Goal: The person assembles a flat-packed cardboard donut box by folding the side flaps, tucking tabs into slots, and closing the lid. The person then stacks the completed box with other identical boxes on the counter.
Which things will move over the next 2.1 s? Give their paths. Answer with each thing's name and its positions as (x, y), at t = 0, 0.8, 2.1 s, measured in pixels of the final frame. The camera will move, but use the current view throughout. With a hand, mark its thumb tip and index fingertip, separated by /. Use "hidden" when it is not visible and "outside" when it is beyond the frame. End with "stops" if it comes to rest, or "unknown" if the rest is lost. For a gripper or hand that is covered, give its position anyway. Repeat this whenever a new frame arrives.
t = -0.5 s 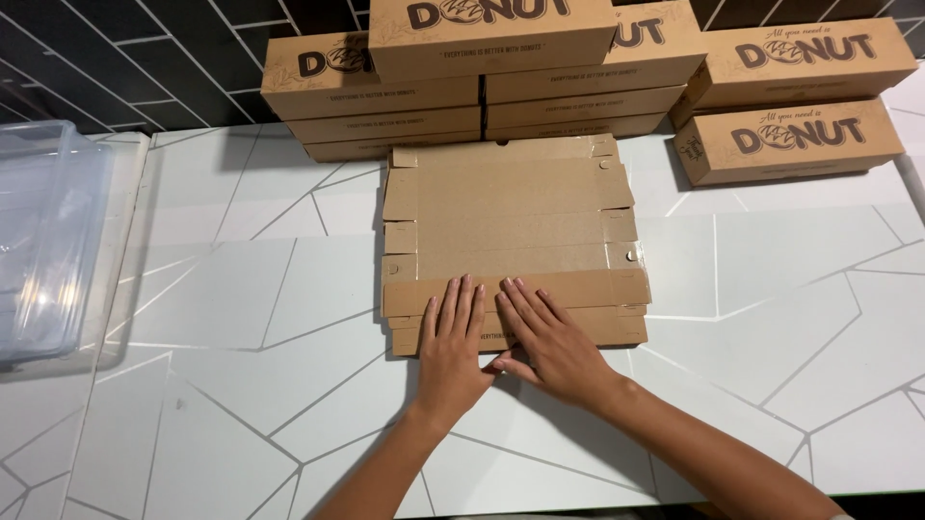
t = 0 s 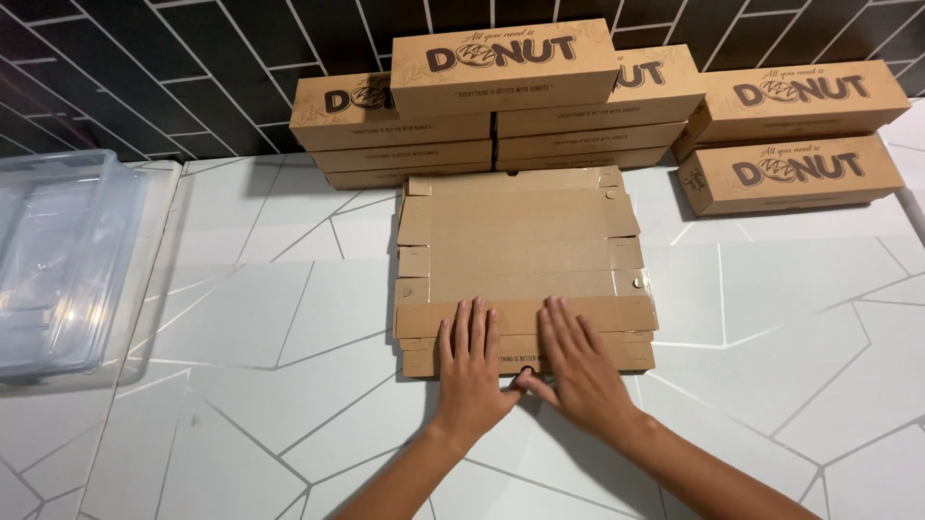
right hand: (516, 379)/(540, 309) (546, 373)/(572, 308) (518, 381)/(544, 309)

